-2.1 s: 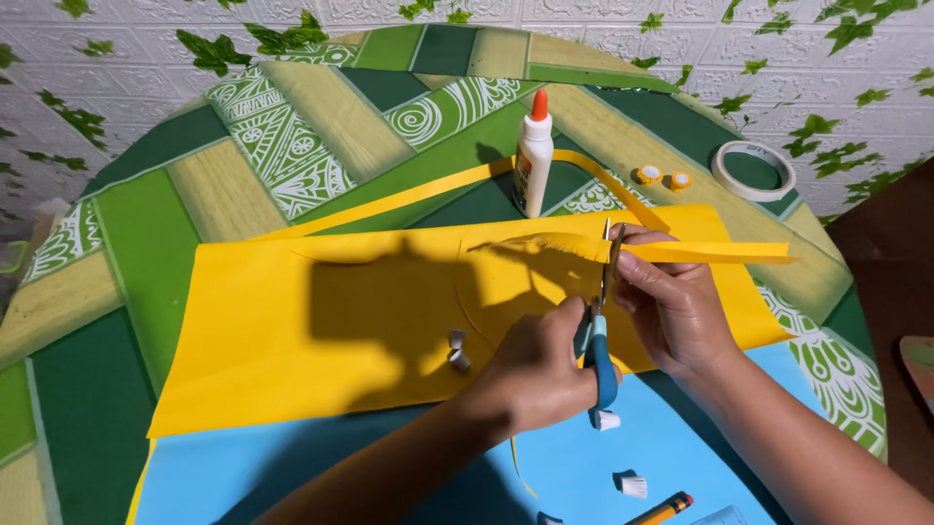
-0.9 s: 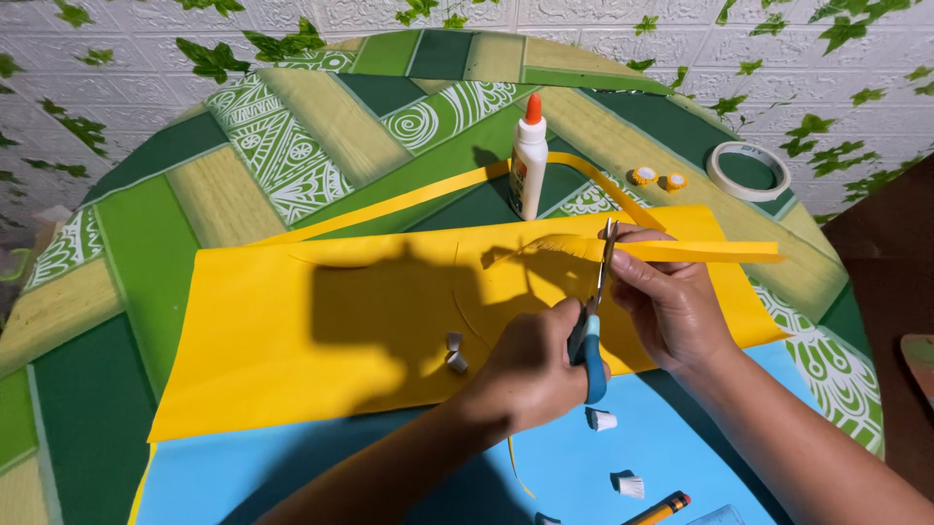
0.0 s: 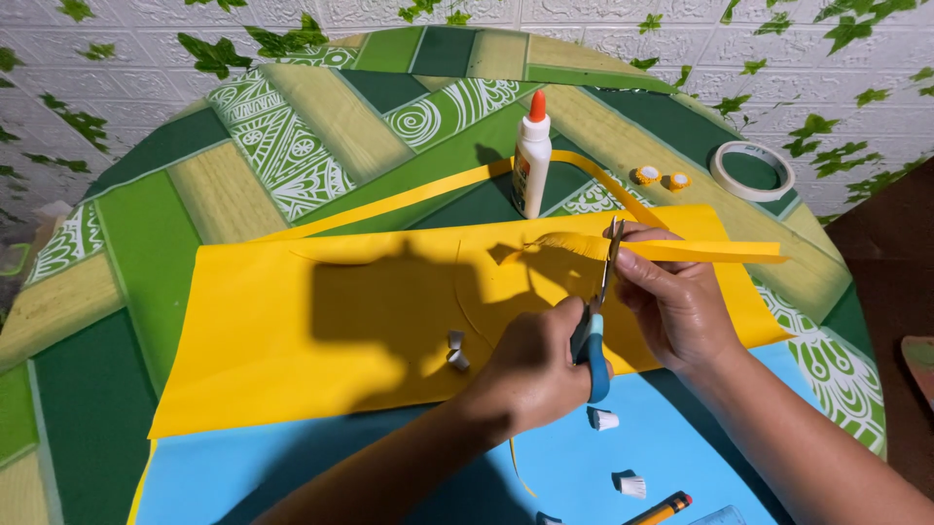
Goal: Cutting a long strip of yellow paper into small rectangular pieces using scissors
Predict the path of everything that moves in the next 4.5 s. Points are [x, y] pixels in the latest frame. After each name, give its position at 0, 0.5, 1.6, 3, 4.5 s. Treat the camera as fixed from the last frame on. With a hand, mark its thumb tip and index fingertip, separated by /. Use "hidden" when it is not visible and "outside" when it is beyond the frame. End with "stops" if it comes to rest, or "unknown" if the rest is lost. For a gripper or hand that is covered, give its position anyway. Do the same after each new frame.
left hand: [584, 358]/[569, 349] [584, 353]/[568, 349] [594, 367]/[575, 350] stops

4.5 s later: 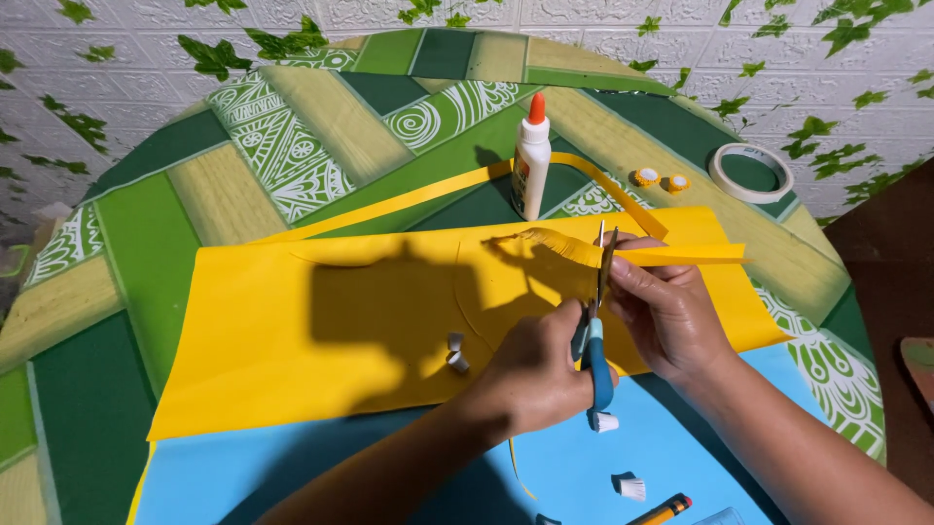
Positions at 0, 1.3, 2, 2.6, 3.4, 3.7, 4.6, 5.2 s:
left hand: [599, 372]/[576, 350] [583, 354]/[568, 347] [598, 373]/[579, 354] [583, 364]/[569, 354] [592, 370]/[575, 353] [592, 368]/[573, 352] [598, 372]/[576, 348] [598, 373]/[576, 352]

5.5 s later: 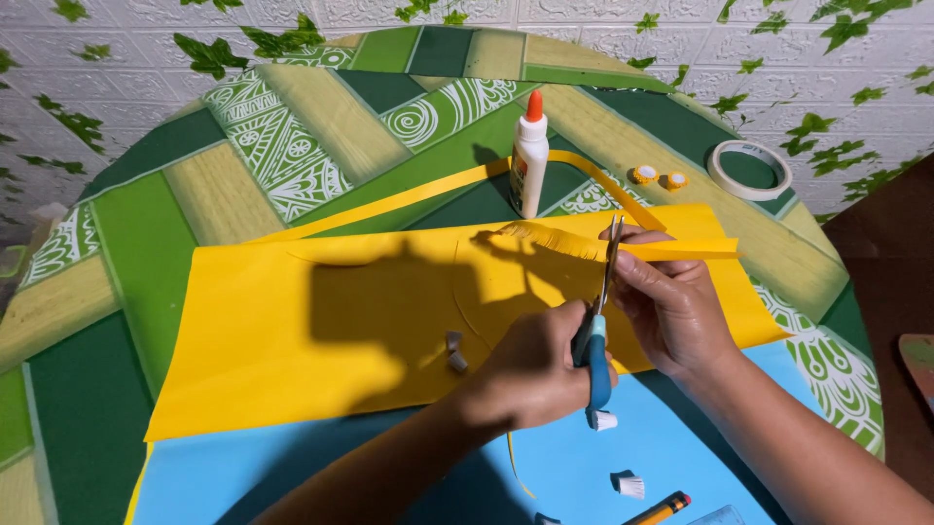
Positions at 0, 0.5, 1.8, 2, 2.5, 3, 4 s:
teal-handled scissors: [600, 312] [575, 319] [558, 329] stops
fringed yellow paper strip: [622, 251] [647, 229] [649, 235] [665, 226] [642, 216] [629, 213] [618, 210]
left hand: [601, 370]/[594, 359] [544, 348]/[550, 301] [618, 239]/[615, 223] [636, 236]/[630, 250] [633, 221]/[619, 232] [616, 220]/[611, 228] [607, 223]/[601, 234]
right hand: [617, 259]/[622, 256] [654, 229]/[651, 234] [639, 239]/[636, 251] [657, 226]/[654, 254] [637, 251]/[635, 233] [656, 237]/[636, 239] [646, 200]/[634, 222]

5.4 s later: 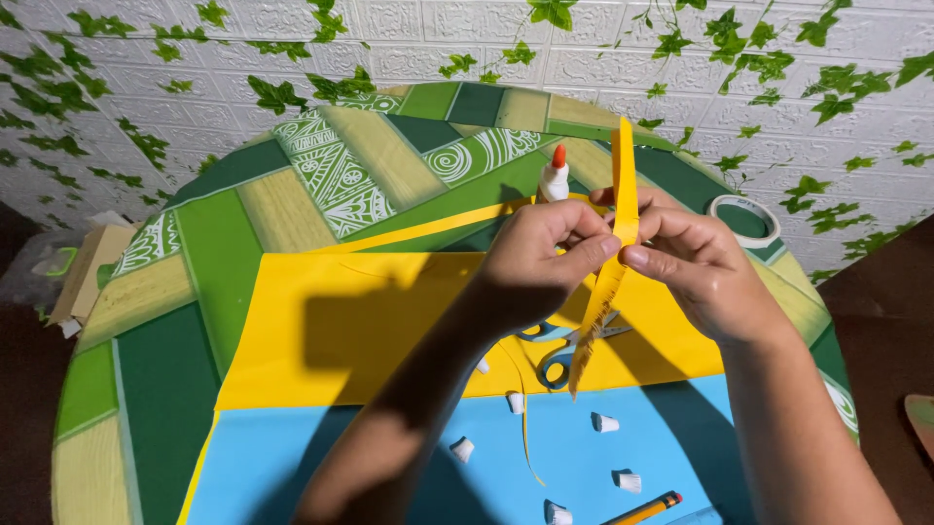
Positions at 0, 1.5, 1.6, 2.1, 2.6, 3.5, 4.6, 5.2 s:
fringed yellow paper strip: [622, 245] [613, 230] [611, 232] [609, 230] [604, 233] [604, 232] [609, 235] [602, 232]
left hand: [614, 239]/[606, 255] [602, 244]/[599, 255] [599, 244]/[600, 255] [600, 239]/[601, 247] [592, 233]/[597, 242] [592, 230]/[598, 240] [603, 233]/[602, 250] [593, 227]/[596, 247]
right hand: [629, 259]/[631, 264] [619, 232]/[614, 237] [621, 231]/[614, 234] [621, 227]/[615, 233] [616, 235]/[610, 243] [603, 249]/[606, 246] [619, 229]/[611, 240] [607, 241]/[601, 245]

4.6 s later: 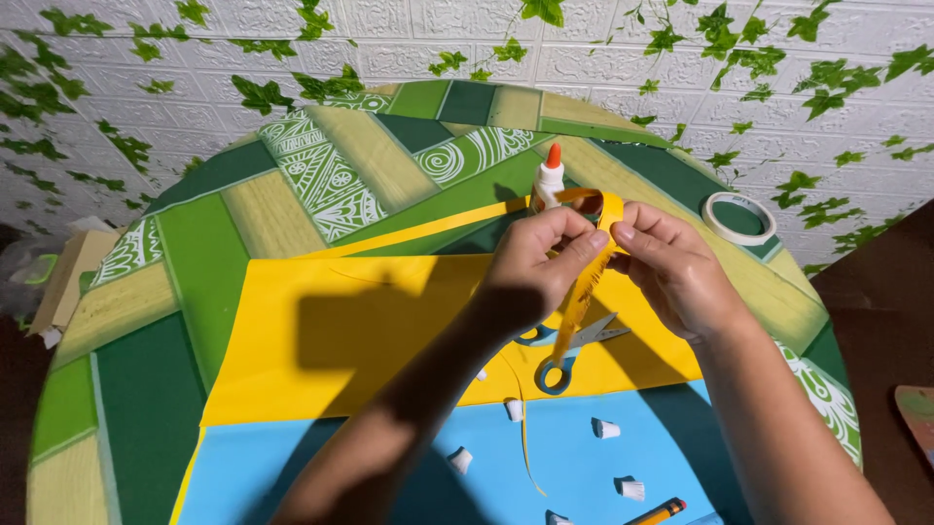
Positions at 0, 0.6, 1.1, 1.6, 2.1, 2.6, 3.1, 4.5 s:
fringed yellow paper strip: [607, 236] [600, 234] [609, 235] [607, 235] [618, 229] [637, 226] [629, 227] [614, 228]
left hand: [601, 234]/[600, 252] [590, 228]/[594, 249] [594, 234]/[597, 254] [594, 232]/[597, 250] [604, 237]/[605, 255] [640, 213]/[641, 234] [620, 225]/[621, 241] [604, 223]/[608, 246]
right hand: [617, 230]/[608, 242] [605, 242]/[599, 247] [616, 231]/[612, 243] [615, 232]/[604, 245] [624, 231]/[619, 241] [650, 221]/[633, 235] [639, 205]/[622, 228] [624, 226]/[620, 241]

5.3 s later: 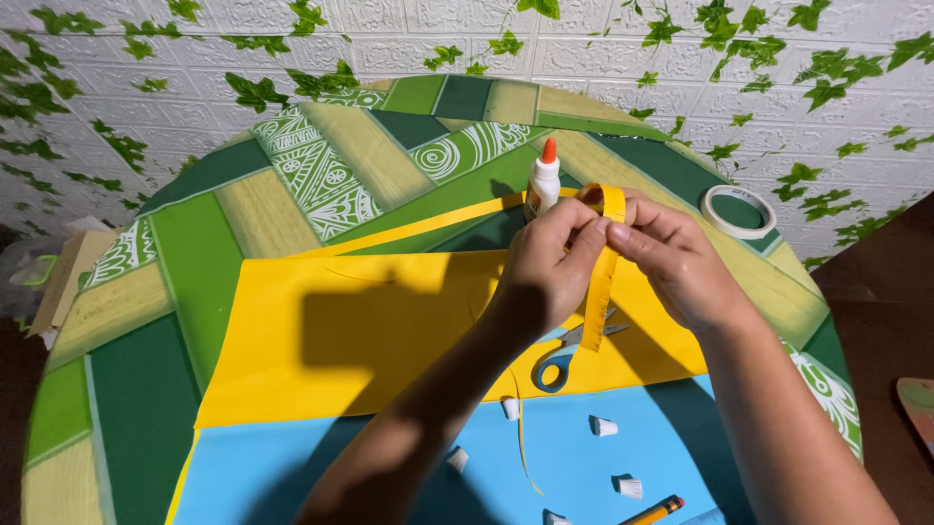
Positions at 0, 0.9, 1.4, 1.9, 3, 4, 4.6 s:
right hand: [608, 217]/[607, 237] [626, 210]/[608, 234] [623, 207]/[615, 229] [618, 217]/[607, 244] [605, 228]/[600, 236] [618, 214]/[605, 239] [611, 231]/[602, 231]

